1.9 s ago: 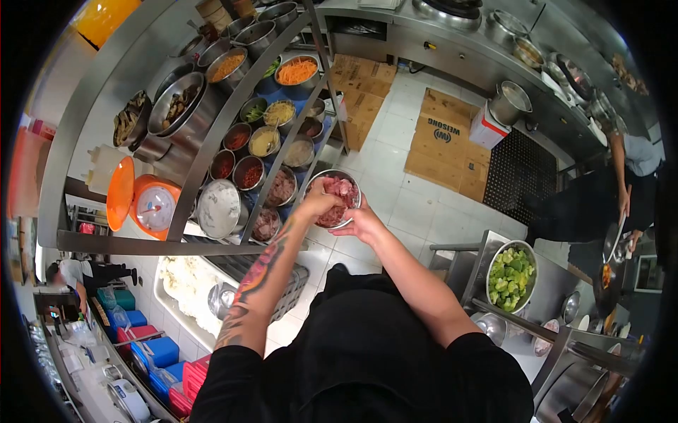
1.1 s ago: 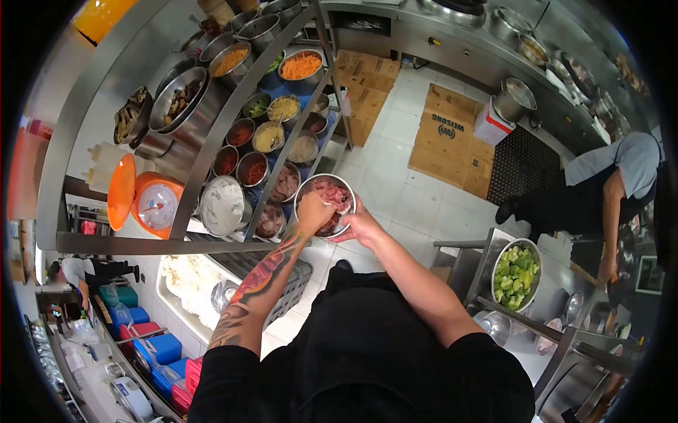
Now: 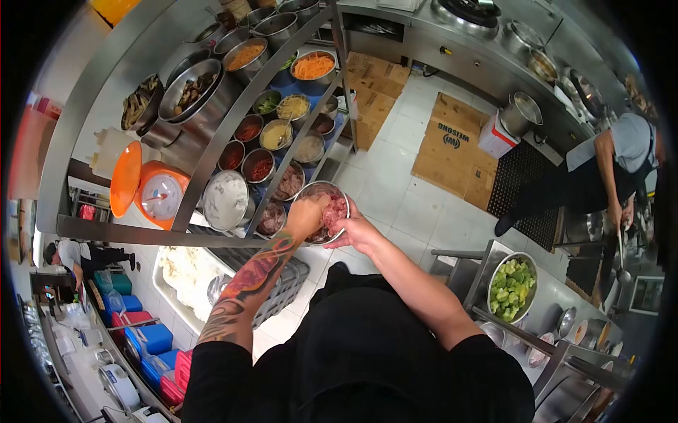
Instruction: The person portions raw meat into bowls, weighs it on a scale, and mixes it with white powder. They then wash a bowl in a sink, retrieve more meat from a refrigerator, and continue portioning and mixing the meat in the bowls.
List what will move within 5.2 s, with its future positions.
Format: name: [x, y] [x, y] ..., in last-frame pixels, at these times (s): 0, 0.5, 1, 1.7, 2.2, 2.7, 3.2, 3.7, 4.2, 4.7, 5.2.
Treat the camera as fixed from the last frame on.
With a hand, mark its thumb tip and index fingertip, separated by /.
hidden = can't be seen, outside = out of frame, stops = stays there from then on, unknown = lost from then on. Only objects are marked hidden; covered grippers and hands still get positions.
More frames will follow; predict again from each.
steel mixing bowl of pink meat: [321, 211] [332, 203] [321, 214] [322, 208] [302, 207] [312, 199] [302, 190] [302, 193] [293, 185] [319, 206] [341, 275]
left hand: [323, 211]/[327, 199] [333, 207]/[327, 183] [331, 214]/[336, 206] [328, 203]/[328, 195] [325, 209]/[315, 188] [308, 201]/[316, 178] [232, 199]/[230, 200] [237, 201]/[234, 197] [297, 193]/[297, 163] [312, 219]/[329, 207] [350, 277]/[363, 259]
right hand: [335, 225]/[341, 192] [346, 218]/[347, 187] [335, 231]/[340, 199] [335, 223]/[340, 193] [317, 223]/[322, 189] [328, 209]/[323, 182] [323, 194]/[315, 174] [320, 195]/[312, 174] [311, 192]/[306, 169] [325, 226]/[336, 201] [340, 301]/[367, 273]

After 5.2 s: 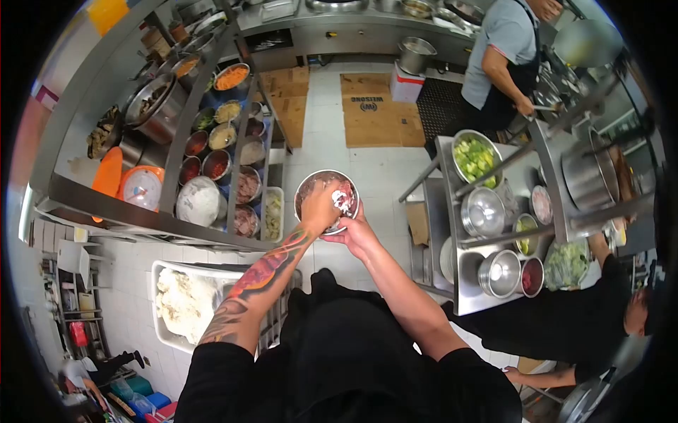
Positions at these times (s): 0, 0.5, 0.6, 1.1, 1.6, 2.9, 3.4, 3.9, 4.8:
steel mixing bowl of pink meat: [327, 201] [384, 250] [387, 256] [375, 263] [364, 260] [488, 331] [507, 339] [504, 330] [523, 346]
left hand: [337, 207]/[338, 182] [394, 263]/[401, 231] [398, 260]/[395, 234] [376, 279]/[402, 258] [350, 269]/[384, 258] [480, 334]/[506, 313] [495, 346]/[504, 343] [497, 328]/[512, 318] [511, 348]/[528, 350]
right hand: [339, 222]/[349, 191] [395, 270]/[402, 234] [398, 276]/[406, 238] [388, 285]/[396, 247] [372, 280]/[382, 247] [483, 347]/[495, 322] [499, 354]/[512, 332] [498, 345]/[513, 325] [514, 361]/[526, 344]

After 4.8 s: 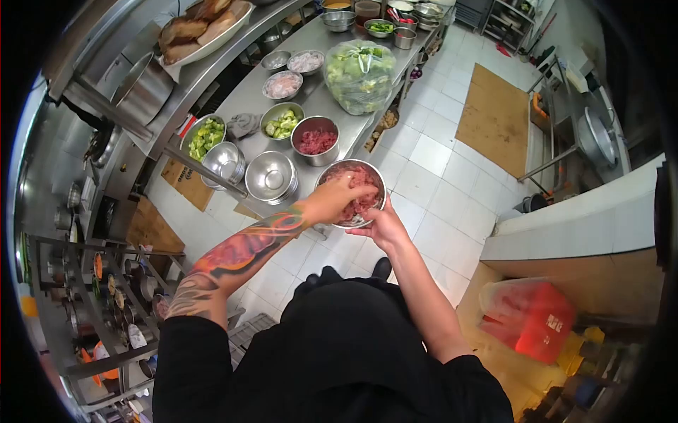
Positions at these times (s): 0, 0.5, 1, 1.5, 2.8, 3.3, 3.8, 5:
steel mixing bowl of pink meat: [351, 194] [425, 171] [453, 155] [449, 99] [373, 41] [361, 46] stops
left hand: [347, 209]/[371, 187] [433, 172]/[431, 163] [449, 148]/[471, 144] [449, 107]/[452, 101] [371, 11]/[369, 14] [413, 56]/[413, 59] [419, 171]/[414, 171] [415, 285]/[410, 284]
right hand: [365, 214]/[374, 182] [437, 190]/[444, 166] [462, 173]/[468, 153] [457, 113]/[464, 102] [380, 41]/[375, 40] [424, 84]/[418, 86] [460, 104]/[460, 107] [371, 114]/[374, 118]

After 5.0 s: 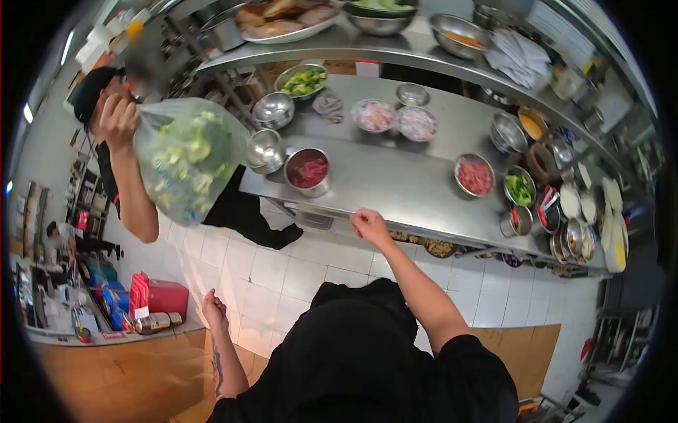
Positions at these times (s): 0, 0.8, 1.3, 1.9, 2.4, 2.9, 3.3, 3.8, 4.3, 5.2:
shallow steel mixing bowl: [273, 110] [273, 110] [259, 99] [367, 149] [371, 174] [371, 174] [371, 174] [373, 177] [356, 187] [360, 182]
deep cylindrical steel pot: [307, 171] [307, 171] [307, 171] [307, 171] [307, 167] [306, 160] [314, 156] stops
handful of dark red raw meat: [308, 172] [308, 172] [308, 172] [308, 172] [320, 176] [321, 171] [332, 167] [323, 151] [343, 170] [360, 190]
left hand: [209, 289]/[212, 287] [197, 349]/[199, 347] [172, 261]/[176, 261] [277, 165]/[281, 160] [316, 183]/[328, 165] [322, 180]/[331, 178] [334, 170]/[340, 167] [329, 151]/[332, 147] [349, 168]/[351, 164] [311, 168]/[313, 166]
right hand: [354, 215]/[352, 220] [290, 99]/[291, 93] [274, 86]/[272, 83] [376, 165]/[380, 160] [327, 172]/[323, 177] [333, 168]/[320, 172] [345, 173]/[334, 179] [383, 190]/[391, 194] [366, 202]/[371, 208] [350, 198]/[340, 206]

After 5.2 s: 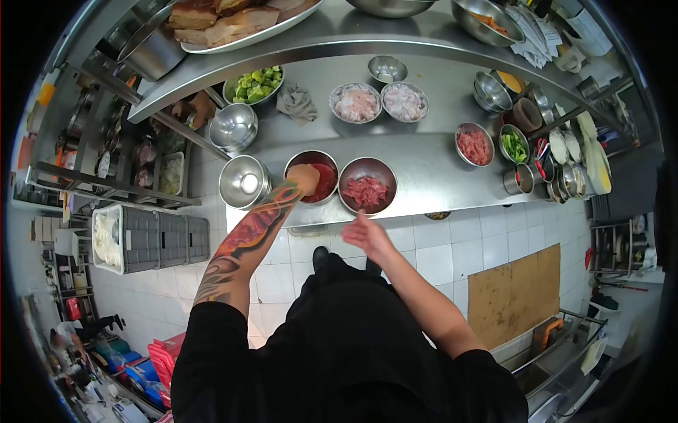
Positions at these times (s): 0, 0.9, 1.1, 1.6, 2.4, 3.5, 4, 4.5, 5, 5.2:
deep cylindrical steel pot: [311, 177] [307, 174] [307, 172] [307, 172] [307, 172] [532, 281] [576, 350] [569, 391] [553, 384] [556, 384]
left hand: [304, 183]/[304, 179] [322, 192]/[328, 184] [320, 197]/[325, 190] [330, 186]/[324, 189] [356, 159]/[354, 157] [538, 292]/[541, 287] [591, 334]/[592, 335] [591, 373]/[588, 375] [581, 376]/[578, 377] [577, 378]/[574, 379]
right hand: [364, 207]/[353, 217] [315, 192]/[308, 196] [318, 190]/[311, 195] [330, 184]/[314, 190] [330, 203]/[326, 206] [527, 293]/[525, 292] [571, 359]/[569, 361] [568, 398]/[568, 399] [556, 379]/[556, 380] [558, 380]/[557, 382]

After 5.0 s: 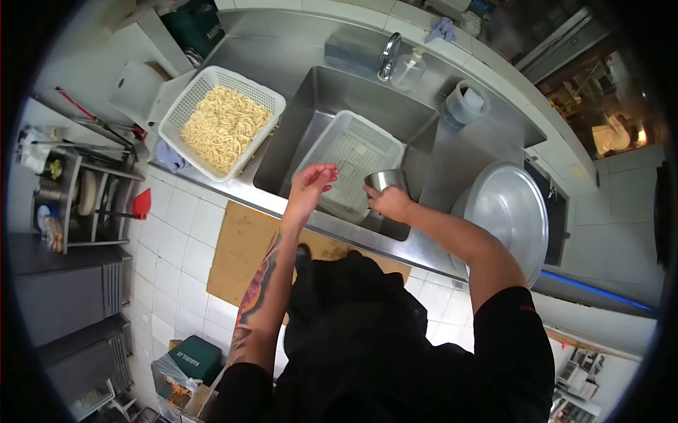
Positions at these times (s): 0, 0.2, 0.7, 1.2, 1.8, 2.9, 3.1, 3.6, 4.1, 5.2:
deep cylindrical steel pot: [386, 186] [385, 189] [419, 140] [460, 147] [460, 147] [373, 103] [369, 99] [371, 104] [363, 135] [437, 234]
left hand: [328, 166]/[334, 164] [335, 160]/[341, 158] [377, 117]/[378, 112] [380, 83]/[377, 85] [375, 91]/[381, 97] [352, 93]/[367, 106] [347, 88]/[366, 95] [345, 88]/[366, 94] [353, 79]/[356, 85] [271, 221]/[273, 203]
right hand: [380, 201]/[380, 200] [385, 205]/[390, 206] [435, 152]/[439, 148] [420, 145]/[414, 143] [378, 92]/[374, 98] [355, 107]/[357, 114] [353, 98]/[353, 105] [353, 93]/[345, 105] [391, 143]/[379, 143] [417, 256]/[418, 247]

